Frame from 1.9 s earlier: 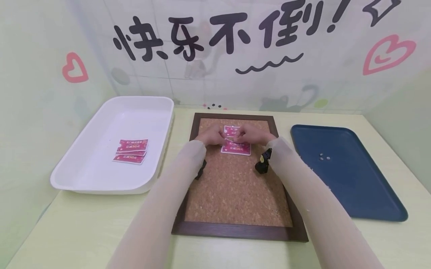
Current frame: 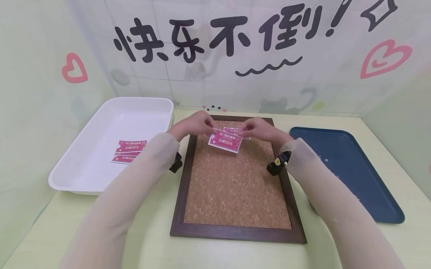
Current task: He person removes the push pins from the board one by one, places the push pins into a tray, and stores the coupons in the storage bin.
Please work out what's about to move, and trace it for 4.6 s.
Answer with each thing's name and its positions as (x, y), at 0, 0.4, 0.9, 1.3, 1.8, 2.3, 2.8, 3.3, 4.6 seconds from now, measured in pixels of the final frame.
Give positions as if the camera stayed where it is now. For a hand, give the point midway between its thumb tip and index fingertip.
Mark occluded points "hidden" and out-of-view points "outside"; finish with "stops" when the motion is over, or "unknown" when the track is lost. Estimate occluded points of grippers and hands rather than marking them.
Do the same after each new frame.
pink coupon: (226, 141) (218, 139) (209, 137) (201, 136) (189, 135) (178, 137) (170, 137) (162, 139) (147, 136)
small metal push pin: (238, 134) (245, 134) (254, 135) (262, 136) (273, 137) (281, 137) (289, 139) (297, 141) (316, 146)
left hand: (217, 132) (209, 129) (198, 128) (189, 126) (177, 127) (165, 129) (157, 131) (150, 133) (133, 129)
right hand: (241, 134) (247, 134) (257, 135) (265, 136) (275, 137) (283, 137) (292, 139) (300, 141) (320, 146)

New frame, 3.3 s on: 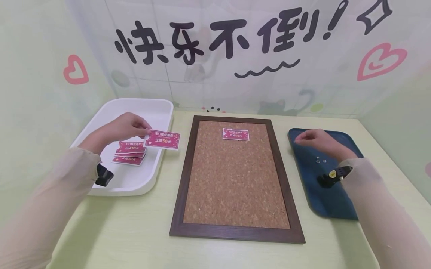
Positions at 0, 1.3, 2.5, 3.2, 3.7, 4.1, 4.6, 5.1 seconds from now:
pink coupon: (162, 140) (147, 136) (133, 136) (131, 135) (132, 135) (133, 137) stops
small metal push pin: (295, 142) (314, 147) (326, 151) (324, 151) (323, 151) stops
left hand: (150, 133) (134, 130) (119, 131) (116, 131) (118, 131) (120, 133) (120, 137) (121, 139)
right hand: (298, 141) (318, 146) (331, 150) (329, 149) (327, 151) (326, 152) stops

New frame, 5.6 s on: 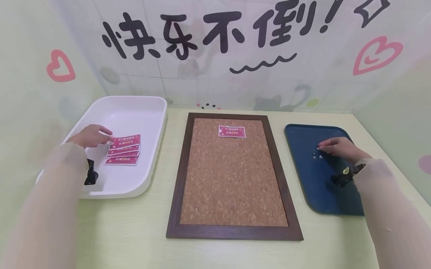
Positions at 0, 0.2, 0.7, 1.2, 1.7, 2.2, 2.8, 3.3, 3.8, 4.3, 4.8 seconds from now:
left hand: (111, 137) (110, 133) (128, 122) (154, 124) (178, 131) (198, 128) (212, 127) (219, 132) (220, 134) stops
right hand: (322, 147) (321, 144) (308, 136) (288, 136) (266, 138) (252, 134) (240, 128) (233, 126) (230, 126) stops

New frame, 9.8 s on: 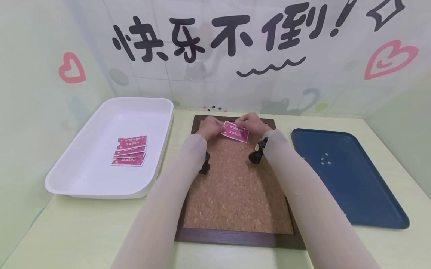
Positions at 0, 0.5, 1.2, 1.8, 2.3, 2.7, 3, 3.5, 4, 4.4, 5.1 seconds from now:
pink coupon: (235, 132) (230, 128) (221, 121) (209, 115) (190, 114) (178, 118) (168, 121) (150, 124) (136, 127) (133, 129) (133, 134)
small metal push pin: (235, 123) (238, 120) (248, 119) (263, 119) (276, 119) (285, 122) (291, 127) (302, 131) (313, 136) (319, 140) (324, 146)
left hand: (225, 130) (220, 124) (209, 115) (196, 108) (176, 108) (164, 111) (153, 115) (134, 119) (120, 122) (116, 126) (118, 131)
right hand: (237, 123) (238, 120) (249, 119) (266, 117) (278, 118) (287, 122) (293, 126) (305, 132) (317, 137) (322, 139) (328, 147)

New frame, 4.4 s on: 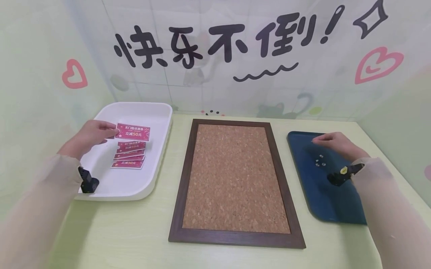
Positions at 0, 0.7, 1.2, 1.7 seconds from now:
pink coupon: (133, 132) (133, 137) (132, 138) (131, 141)
small metal push pin: (312, 141) (318, 148) (318, 152) (316, 155)
left hand: (117, 129) (119, 134) (118, 136) (117, 141)
right hand: (316, 141) (322, 148) (321, 152) (319, 154)

